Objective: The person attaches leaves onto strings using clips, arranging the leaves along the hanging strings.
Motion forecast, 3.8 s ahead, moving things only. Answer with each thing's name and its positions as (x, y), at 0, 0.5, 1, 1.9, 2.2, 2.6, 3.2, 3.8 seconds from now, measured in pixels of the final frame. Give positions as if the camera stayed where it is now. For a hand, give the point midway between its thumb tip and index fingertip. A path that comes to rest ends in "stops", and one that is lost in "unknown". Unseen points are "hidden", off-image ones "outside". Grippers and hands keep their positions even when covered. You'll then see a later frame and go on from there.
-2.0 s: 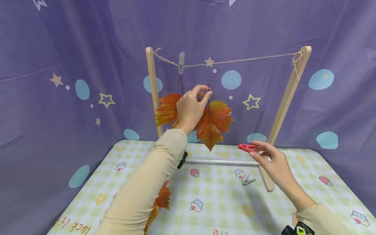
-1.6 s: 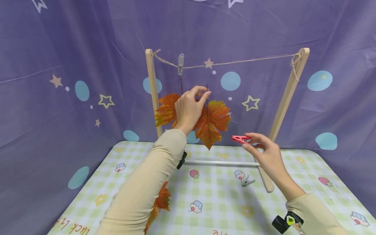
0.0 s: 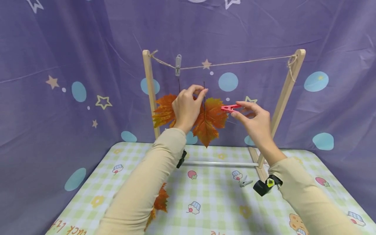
red clothespin: (230, 108) (228, 100) (226, 92) (219, 76) (216, 70) (214, 66) (211, 63) (208, 66)
right hand: (230, 107) (228, 100) (225, 90) (218, 72) (215, 66) (214, 62) (209, 58) (206, 61)

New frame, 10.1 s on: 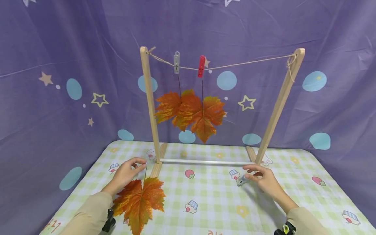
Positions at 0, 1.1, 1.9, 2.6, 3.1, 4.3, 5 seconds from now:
left hand: (142, 164) (142, 168) (142, 170) (142, 169) (141, 165) (145, 155) (164, 155)
right hand: (239, 171) (238, 179) stops

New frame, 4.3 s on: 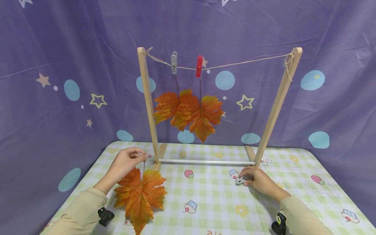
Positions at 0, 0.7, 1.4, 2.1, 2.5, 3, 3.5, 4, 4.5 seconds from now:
orange maple leaf: (141, 195) (162, 194) (189, 186) (206, 174) (212, 165) (215, 149) (220, 137) (229, 131) (234, 126)
gray clothespin: (241, 181) (241, 181) (240, 178) (239, 175) (240, 175) (243, 172) (244, 172) (248, 167) (253, 164)
left hand: (144, 155) (163, 155) (190, 151) (205, 143) (211, 131) (216, 116) (221, 102) (229, 95) (236, 90)
right hand: (236, 180) (236, 181) (236, 178) (237, 175) (238, 174) (238, 171) (241, 170) (245, 166) (251, 165)

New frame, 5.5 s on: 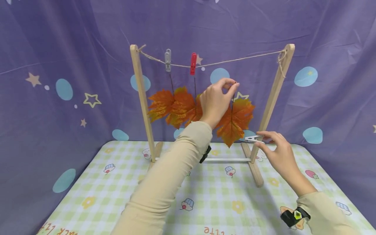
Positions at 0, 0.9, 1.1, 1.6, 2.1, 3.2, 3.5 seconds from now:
gray clothespin: (254, 139) (250, 107) (246, 104) (249, 88) (249, 75) (243, 57) (243, 59)
left hand: (233, 83) (230, 83) (230, 83) (229, 79) (230, 75) (229, 76) (228, 77)
right hand: (252, 138) (249, 107) (246, 104) (249, 87) (250, 73) (244, 53) (241, 54)

